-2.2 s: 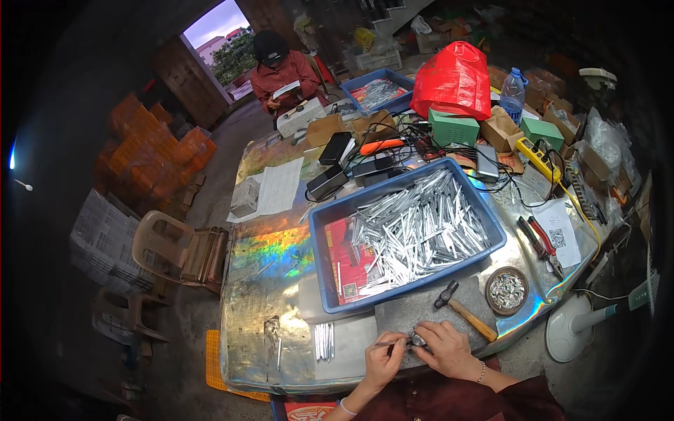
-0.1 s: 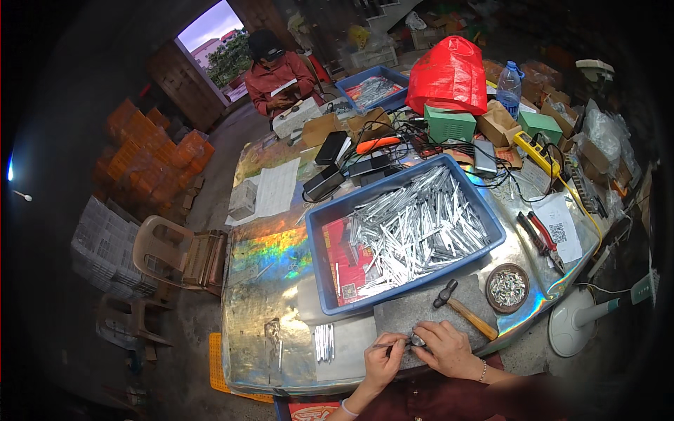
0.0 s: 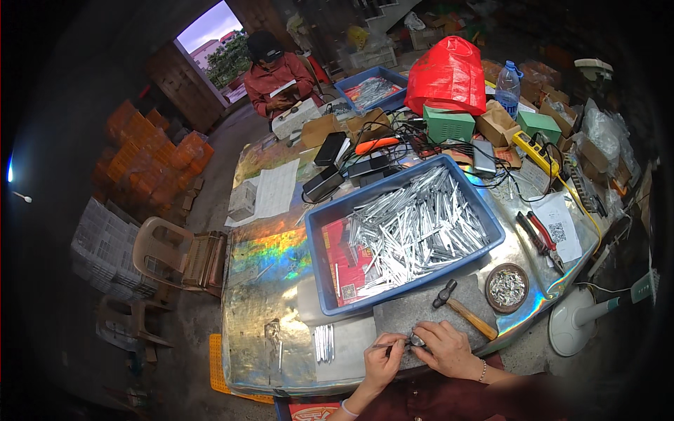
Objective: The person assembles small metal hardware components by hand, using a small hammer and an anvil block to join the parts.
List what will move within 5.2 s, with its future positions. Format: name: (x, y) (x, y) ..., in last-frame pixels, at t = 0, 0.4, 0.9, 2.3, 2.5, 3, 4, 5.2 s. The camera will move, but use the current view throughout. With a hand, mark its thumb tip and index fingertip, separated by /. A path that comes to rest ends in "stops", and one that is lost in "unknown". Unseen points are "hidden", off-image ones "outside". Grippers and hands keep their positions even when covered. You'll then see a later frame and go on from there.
thin metal strip component: (385, 345) (385, 346) (386, 345) (385, 348) (386, 345) (390, 345) (396, 331) (390, 344)
left hand: (400, 340)/(404, 338) (401, 340)/(404, 337) (399, 340)/(403, 338) (399, 343)/(403, 342) (399, 340)/(403, 339) (402, 340)/(405, 337) (406, 324)/(405, 326) (404, 338)/(405, 335)

